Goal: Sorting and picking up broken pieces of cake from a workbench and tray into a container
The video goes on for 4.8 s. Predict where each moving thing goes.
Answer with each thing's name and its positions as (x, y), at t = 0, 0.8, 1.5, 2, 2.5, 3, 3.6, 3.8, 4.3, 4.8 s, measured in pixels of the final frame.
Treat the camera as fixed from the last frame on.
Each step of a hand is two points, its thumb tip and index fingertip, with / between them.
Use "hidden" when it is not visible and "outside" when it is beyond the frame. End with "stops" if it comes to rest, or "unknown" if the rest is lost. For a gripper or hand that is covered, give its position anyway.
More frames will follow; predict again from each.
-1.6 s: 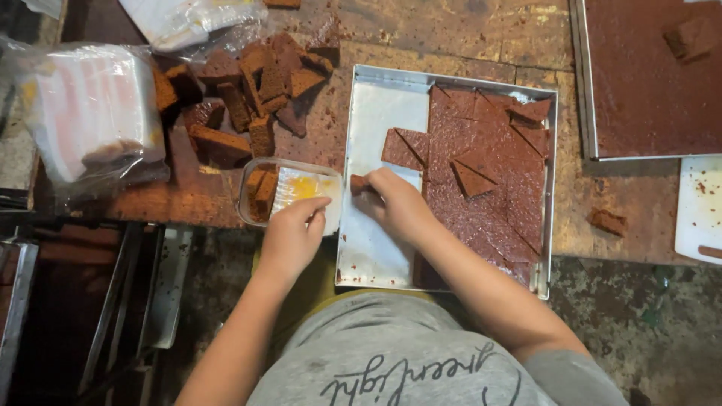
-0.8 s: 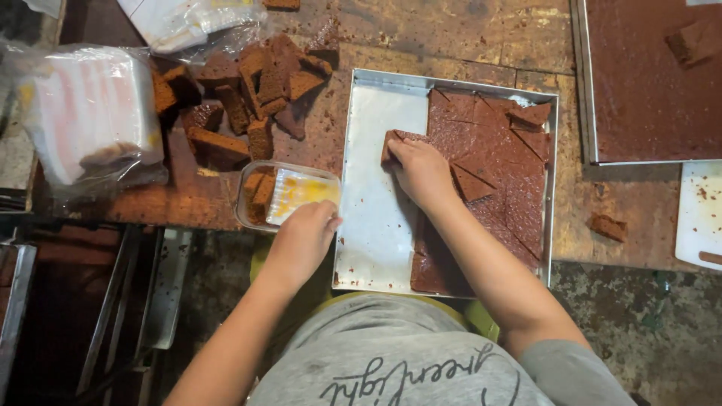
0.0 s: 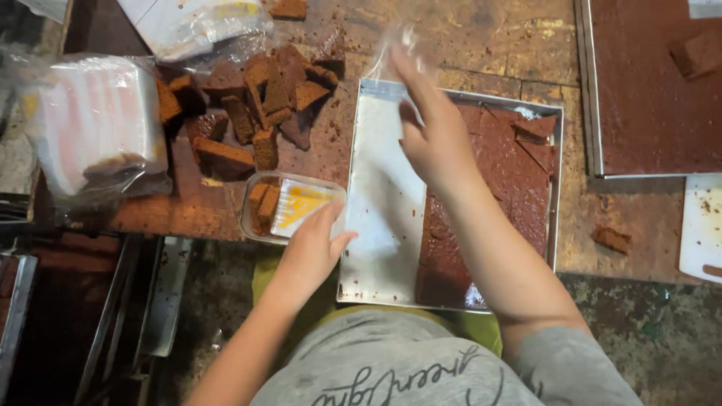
broken chocolate cake piece: (310, 94) (333, 93) (503, 154) (503, 154) (503, 154) (503, 154) (503, 154) (501, 153) (496, 151) (496, 142)
triangular chocolate cake slice: (477, 197) (477, 197) (477, 197) (476, 196) (475, 220) (421, 250) (402, 298) (479, 159) hidden hidden
clear plastic wrapper: hidden hidden (330, 226) (330, 232) (339, 232) (400, 246) (399, 295) (476, 154) hidden hidden
left hand: (352, 232)/(347, 208) (338, 237)/(341, 234) (329, 223)/(332, 230) (326, 228)/(332, 233) (334, 232)/(341, 229) (387, 259)/(406, 223) (383, 283)/(415, 271) (338, 234)/(345, 218) (333, 234)/(330, 229) (340, 236)/(333, 237)
right hand: (397, 124)/(375, 90) (343, 125)/(339, 109) (522, 196)/(524, 178) (487, 194)/(502, 180) (492, 231)/(489, 206) (435, 268)/(435, 254) (417, 291)/(404, 290) (482, 218)/(470, 189) (505, 167)/(509, 147) (499, 155)/(506, 129)

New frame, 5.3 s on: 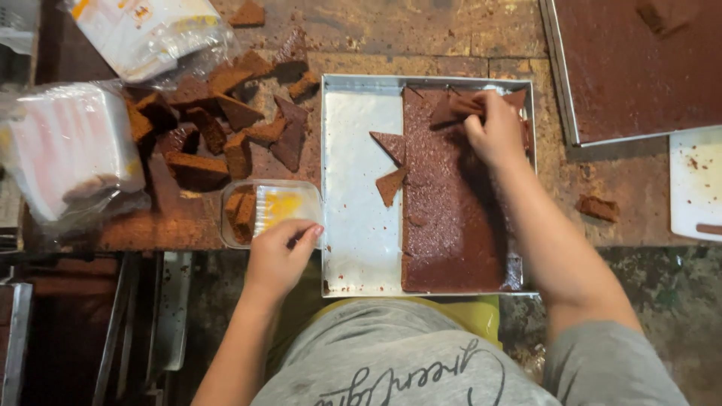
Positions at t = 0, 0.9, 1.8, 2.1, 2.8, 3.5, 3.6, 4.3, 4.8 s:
triangular chocolate cake slice: (390, 145) (390, 145) (386, 190) (372, 201) (356, 224) (367, 206) (369, 209) (409, 237) hidden
triangular chocolate cake slice: (390, 185) (354, 204) hidden hidden hidden hidden hidden hidden hidden
clear plastic wrapper: (310, 226) (365, 209) hidden hidden hidden hidden hidden hidden hidden
clear plastic wrapper: hidden hidden (302, 226) (325, 220) (349, 219) (353, 209) (360, 210) (409, 243) hidden
left hand: (316, 231)/(315, 230) (370, 267)/(392, 234) (304, 225)/(306, 226) (317, 226)/(326, 211) (333, 230)/(350, 200) (341, 226)/(346, 180) (348, 231)/(356, 186) (359, 241)/(376, 221) (323, 228)/(320, 231)
right hand: (467, 125)/(470, 103) (366, 214)/(369, 189) (394, 189)/(385, 179) (375, 213)/(376, 186) (369, 233)/(367, 229) (374, 223)/(378, 205) (373, 227)/(382, 208) (409, 209)/(390, 198) (425, 131)/(432, 123)

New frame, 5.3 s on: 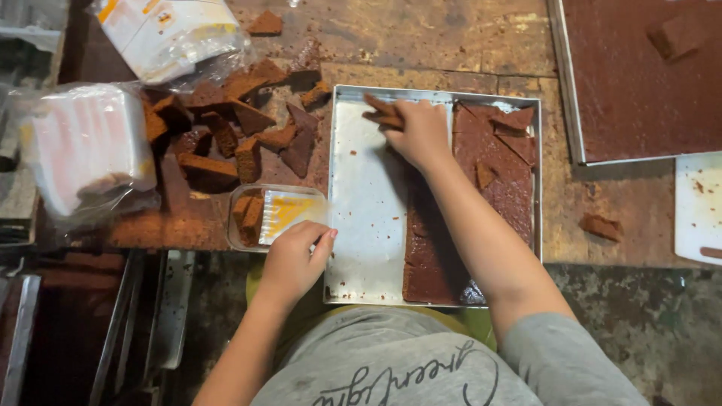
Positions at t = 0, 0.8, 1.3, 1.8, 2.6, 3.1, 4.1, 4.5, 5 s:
triangular chocolate cake slice: hidden (419, 180) (441, 174) (361, 210) hidden hidden hidden hidden hidden
triangular chocolate cake slice: (381, 113) (408, 142) (408, 142) (408, 142) (371, 176) (343, 201) hidden hidden hidden
triangular chocolate cake slice: hidden (420, 148) (420, 148) (420, 148) (420, 148) (420, 148) (332, 219) (433, 127) hidden
clear plastic wrapper: (325, 226) (324, 233) (331, 229) (361, 205) hidden hidden hidden hidden hidden
clear plastic wrapper: hidden hidden hidden hidden (317, 234) (353, 199) hidden hidden hidden
clear plastic wrapper: hidden hidden hidden hidden hidden hidden (327, 213) (432, 124) hidden
left hand: (332, 236)/(333, 239) (332, 239)/(333, 242) (334, 241)/(338, 232) (367, 258)/(388, 225) (322, 239)/(324, 238) (362, 238)/(378, 208) (322, 235)/(334, 201) (326, 237)/(328, 220) (317, 242)/(315, 236)
right hand: (392, 142)/(400, 123) (415, 195)/(429, 179) (438, 190)/(449, 171) (377, 238)/(380, 208) (407, 155)/(417, 136) (372, 228)/(359, 215) (373, 247)/(348, 225) (443, 215)/(422, 187) (425, 297)/(420, 281)

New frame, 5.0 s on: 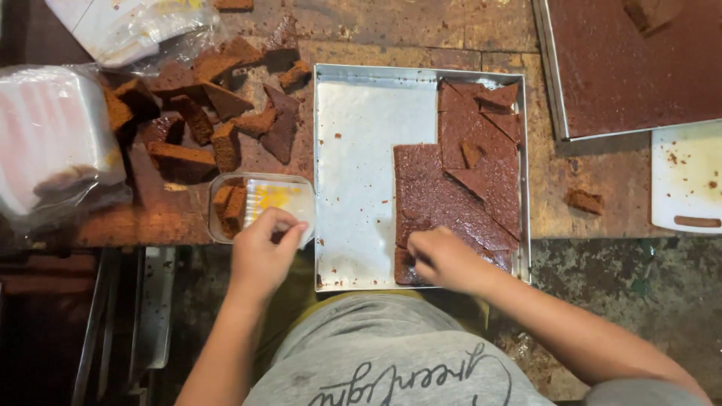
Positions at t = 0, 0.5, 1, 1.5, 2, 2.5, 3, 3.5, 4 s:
square metal cake tray: (422, 177) (422, 177) (422, 178) (421, 175) (406, 167) stops
triangular chocolate cake slice: (405, 267) (403, 261) (414, 265) (545, 204) (389, 225) (346, 200) hidden hidden hidden
triangular chocolate cake slice: hidden hidden hidden hidden (397, 149) (397, 149) (387, 151) (382, 156) (307, 199)
clear plastic wrapper: (296, 223) (315, 210) (321, 214) (335, 230) (358, 219) (349, 196) hidden hidden hidden
left hand: (302, 228)/(300, 222) (304, 232)/(320, 203) (308, 237)/(324, 208) (344, 266)/(358, 244) (347, 245)/(358, 208) (380, 258)/(394, 232) (352, 260)/(362, 247) (295, 214)/(293, 202) (297, 217)/(305, 183)
right hand: (416, 276)/(411, 260) (405, 285)/(397, 272) (420, 285)/(419, 272) (552, 204)/(572, 201) (409, 229)/(412, 202) (376, 240)/(356, 182) (366, 165)/(400, 143) (378, 167)/(387, 149) (336, 224)/(306, 203)

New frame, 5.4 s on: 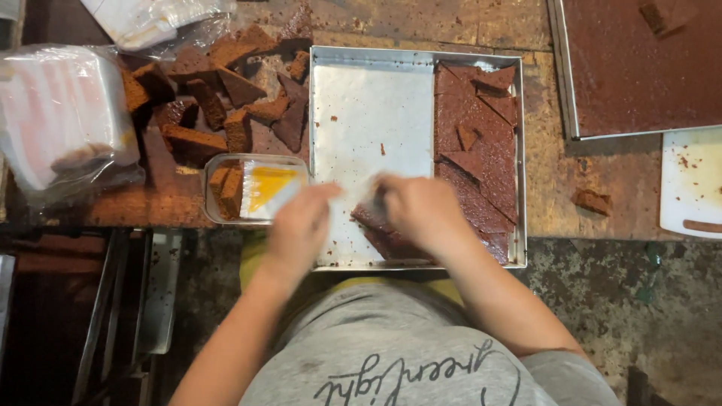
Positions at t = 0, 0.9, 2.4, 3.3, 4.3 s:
triangular chocolate cake slice: (380, 197) (362, 179) hidden hidden hidden
triangular chocolate cake slice: hidden hidden (405, 220) (322, 183) hidden
triangular chocolate cake slice: hidden (386, 242) (386, 242) hidden (369, 200)
left hand: (325, 208)/(346, 192) (316, 205)/(323, 183) (312, 196)/(316, 178) (352, 226)/(369, 193) (337, 218)/(352, 182)
right hand: (390, 191)/(377, 186) (388, 193)/(379, 173) (413, 169)/(390, 143) (361, 210)/(339, 182) (376, 210)/(371, 176)

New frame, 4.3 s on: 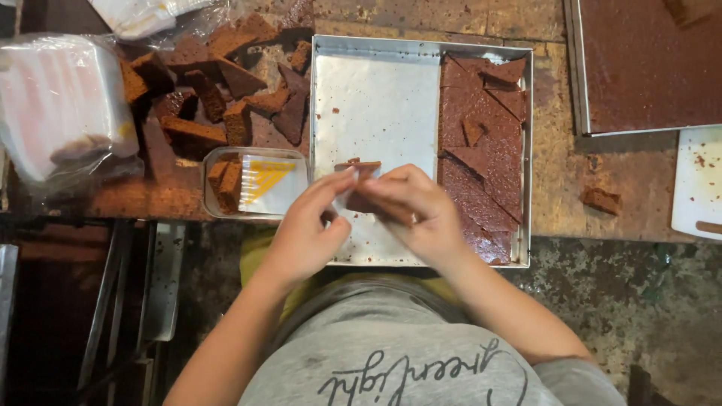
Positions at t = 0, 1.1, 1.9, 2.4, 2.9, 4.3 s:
triangular chocolate cake slice: (359, 167) (333, 176) hidden hidden hidden hidden
triangular chocolate cake slice: hidden hidden hidden (392, 207) (416, 194) hidden
triangular chocolate cake slice: hidden hidden hidden (385, 181) (385, 181) (331, 179)
left hand: (337, 215)/(353, 179) (296, 187)/(293, 179) (352, 238)/(364, 225) (312, 203)/(316, 192) (295, 193)/(294, 188) (314, 199)/(327, 160)
right hand: (377, 208)/(372, 174) (342, 202)/(338, 178) (492, 232)/(507, 228) (389, 211)/(388, 188) (425, 202)/(423, 184) (354, 205)/(322, 176)

